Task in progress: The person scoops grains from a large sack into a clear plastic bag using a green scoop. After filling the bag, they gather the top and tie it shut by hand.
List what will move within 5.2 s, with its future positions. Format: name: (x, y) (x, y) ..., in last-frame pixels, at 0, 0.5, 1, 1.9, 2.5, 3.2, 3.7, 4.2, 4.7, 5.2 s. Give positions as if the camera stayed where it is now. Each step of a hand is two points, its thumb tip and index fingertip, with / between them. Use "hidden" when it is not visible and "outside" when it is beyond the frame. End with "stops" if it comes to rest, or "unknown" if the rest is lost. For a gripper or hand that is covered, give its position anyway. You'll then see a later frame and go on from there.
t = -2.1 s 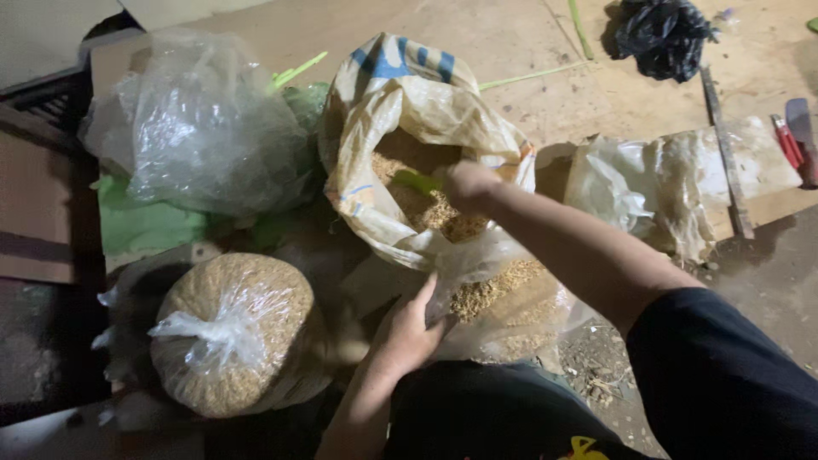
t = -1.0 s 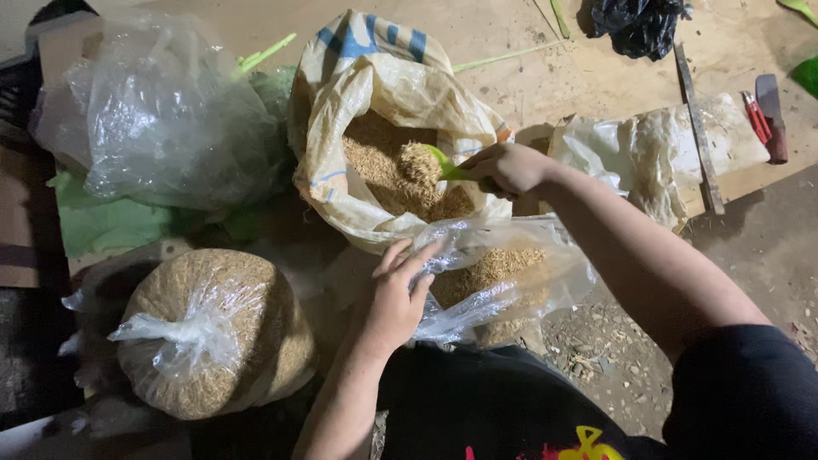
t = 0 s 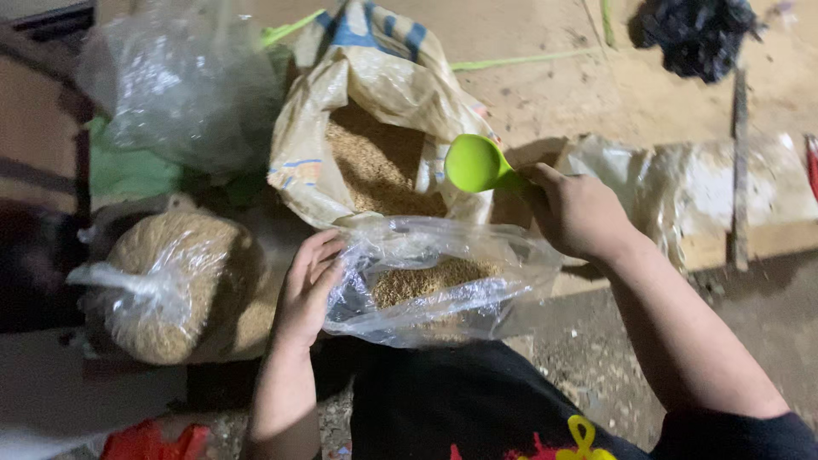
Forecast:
green plastic scoop: (492, 171) (417, 170) (398, 193) (407, 169) (428, 239) (394, 141) (388, 190) (405, 156) (438, 226) (500, 240)
left hand: (342, 261)/(338, 230) (354, 221)/(345, 194) (385, 251)/(346, 194) (404, 301)/(396, 279) (382, 281)/(379, 261) (388, 282)/(383, 266) (395, 267)/(381, 233) (392, 270)/(390, 257) (390, 259)/(389, 243) (349, 287)/(340, 279)
right hand: (529, 193)/(519, 170) (454, 172)/(429, 155) (422, 207)/(417, 205) (438, 172)/(420, 168) (486, 240)/(454, 233) (411, 161)/(415, 160) (402, 203)/(392, 191) (429, 165)/(418, 160) (468, 229)/(448, 221) (517, 270)/(528, 243)

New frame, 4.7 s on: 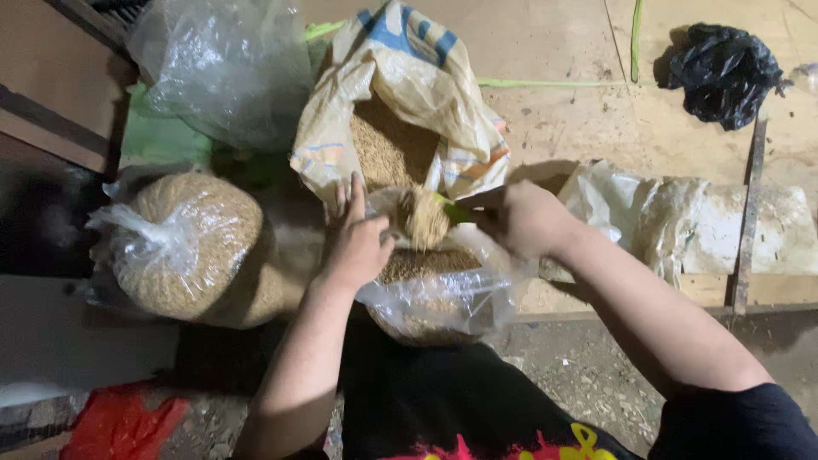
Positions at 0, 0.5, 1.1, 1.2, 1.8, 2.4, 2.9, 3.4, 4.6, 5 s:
green plastic scoop: (445, 210) (504, 233) (582, 180) (573, 168) (427, 134) (443, 147) (418, 186) (437, 156) (463, 221) (418, 131)
clear plastic bag of grain: (432, 279) (430, 279) (438, 285) (435, 284) (439, 272) (426, 267) (426, 267) (426, 267) (447, 266) (455, 273)
left hand: (395, 240)/(395, 224) (351, 262)/(344, 255) (335, 282)/(321, 258) (336, 281)/(321, 252) (381, 263)/(382, 230) (391, 246)/(379, 202) (390, 242)/(386, 198) (385, 246)/(382, 222) (392, 247)/(397, 206) (385, 252)/(350, 204)
right hand: (474, 216)/(455, 207) (517, 264)/(531, 240) (582, 225)/(587, 210) (596, 210)/(594, 192) (448, 146)/(446, 135) (450, 159)/(457, 160) (425, 193)/(420, 191) (466, 177)/(439, 158) (510, 224)/(481, 212) (459, 149)/(441, 135)

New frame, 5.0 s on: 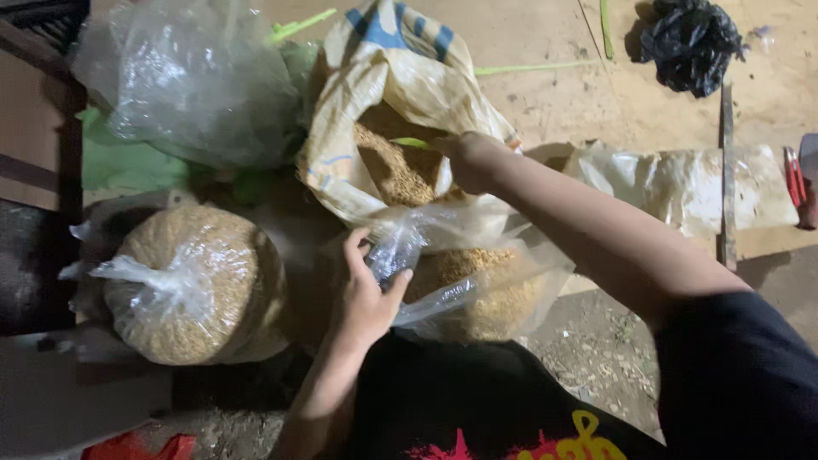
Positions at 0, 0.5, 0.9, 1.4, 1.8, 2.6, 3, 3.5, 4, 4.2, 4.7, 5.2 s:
green plastic scoop: (417, 143) (408, 162) (422, 183) (444, 145) (449, 245) (415, 154) (420, 183) (450, 149) (499, 206) (499, 239) (492, 149) (433, 158)
clear plastic bag of grain: (470, 281) (466, 281) (471, 293) (461, 284) (447, 277) (466, 282) (466, 282) (466, 282) (464, 275) (462, 273) (469, 267) (463, 281)
left hand: (407, 273)/(365, 228) (393, 219)/(384, 192) (383, 169)/(390, 147) (421, 263)/(414, 227) (397, 229)/(392, 222) (413, 230)/(368, 160) (392, 210)/(359, 163) (419, 192)/(410, 183) (421, 213)/(423, 211) (421, 195)/(413, 197) (432, 252)/(415, 218) (433, 260)/(413, 227)
right hand: (460, 158)/(440, 145) (429, 175)/(434, 177) (435, 185)/(429, 183) (474, 151)/(465, 154) (501, 238)/(501, 233) (432, 158)/(429, 159) (433, 187)/(434, 183) (479, 155)/(475, 154) (553, 207)/(522, 199) (541, 241)/(524, 227) (532, 163)/(521, 155) (444, 167)/(447, 161)

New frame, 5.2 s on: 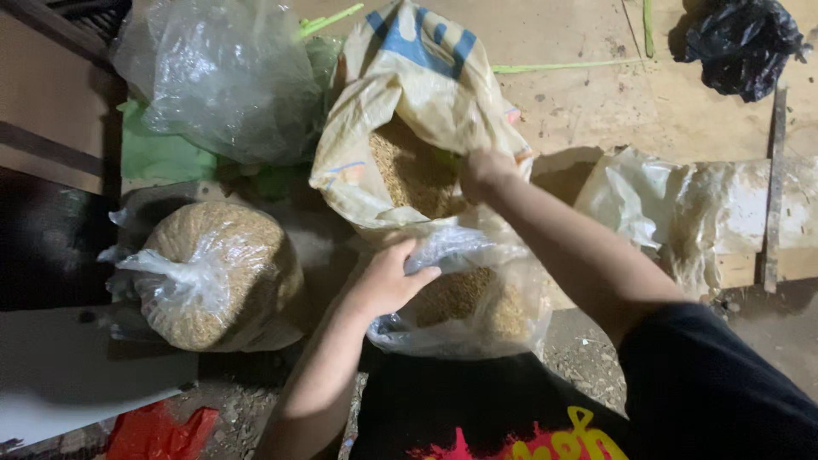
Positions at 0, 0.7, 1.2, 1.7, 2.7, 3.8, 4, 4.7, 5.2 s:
green plastic scoop: (450, 160) (441, 174) (475, 155) (485, 265) (535, 230) (475, 238) (466, 242) (510, 256) (485, 169)
clear plastic bag of grain: (467, 294) (462, 281) (476, 282) (459, 298) (451, 316) (454, 316) (459, 317) (465, 328) (467, 312)
left hand: (437, 269)/(420, 232) (420, 246)/(407, 212) (457, 294)/(467, 290) (472, 359)/(465, 355) (364, 266)/(359, 277) (499, 328)/(493, 282) (487, 306)/(492, 274) (474, 304)/(480, 279) (478, 299)/(479, 268)
right hand: (460, 170)/(465, 163) (470, 190)/(453, 184) (520, 172)/(501, 167) (525, 287)/(504, 274) (552, 277)/(561, 245) (476, 294)/(471, 276) (479, 297)/(472, 277) (489, 295)/(487, 283) (509, 217)/(504, 194)

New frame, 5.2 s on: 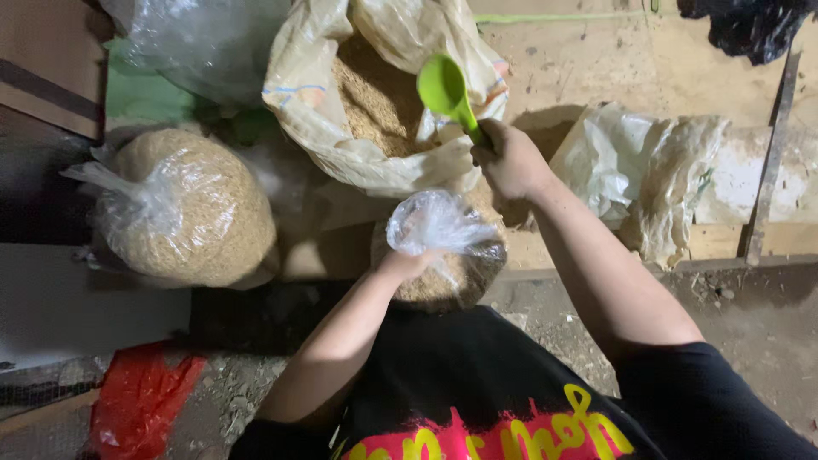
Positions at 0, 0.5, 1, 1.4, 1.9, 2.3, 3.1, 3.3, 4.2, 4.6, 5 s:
green plastic scoop: (455, 105) (428, 112) (397, 103) (395, 109) stops
clear plastic bag of grain: (437, 253) (430, 235) (430, 235) (430, 235) (431, 249) (439, 259) (428, 262) (427, 267) (403, 292) (391, 307) (387, 316)
left hand: (448, 240)/(451, 210) (311, 128)/(328, 93) (374, 73)/(376, 53) (351, 275)/(337, 190) (474, 245)/(442, 190) (448, 227)/(436, 202) (473, 239)/(469, 215) (454, 248)/(458, 210) (419, 283)/(422, 239) (420, 313)/(425, 259) (405, 306)/(403, 244)
right hand: (476, 151)/(472, 129) (447, 140)/(443, 115) (410, 90)/(410, 67) (541, 219)/(523, 146) (438, 267)/(418, 208) (468, 273)/(495, 187) (432, 256)/(431, 230) (438, 237)/(430, 220) (401, 283)/(397, 259) (374, 280)/(381, 249) (336, 319)/(330, 277)

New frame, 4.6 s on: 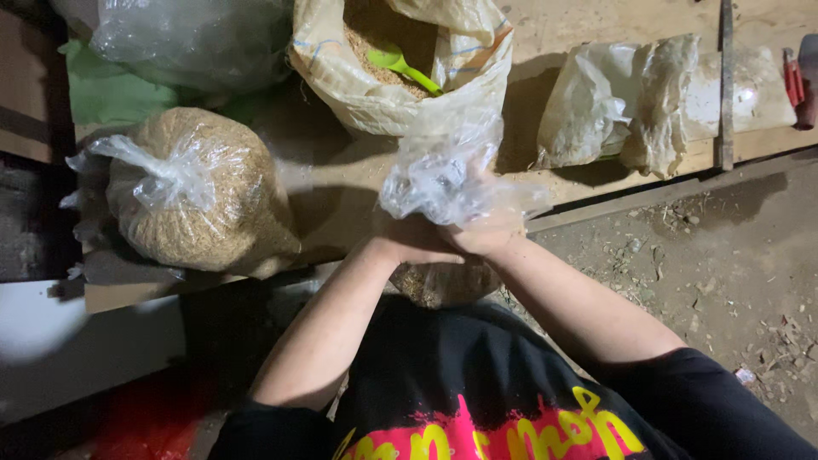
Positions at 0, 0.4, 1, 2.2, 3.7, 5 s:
clear plastic bag of grain: (441, 240) (442, 246) (429, 249) (430, 242) (469, 183) (472, 200)
left hand: (472, 239)/(472, 183) (465, 226)/(453, 167) (428, 218)/(423, 171) (438, 181)/(450, 173) (468, 165)/(472, 147) (471, 171)/(441, 128)
right hand: (430, 206)/(432, 175) (399, 249)/(390, 204) (496, 188)/(471, 150) (442, 248)/(393, 205) (479, 164)/(474, 153) (482, 169)/(475, 154)

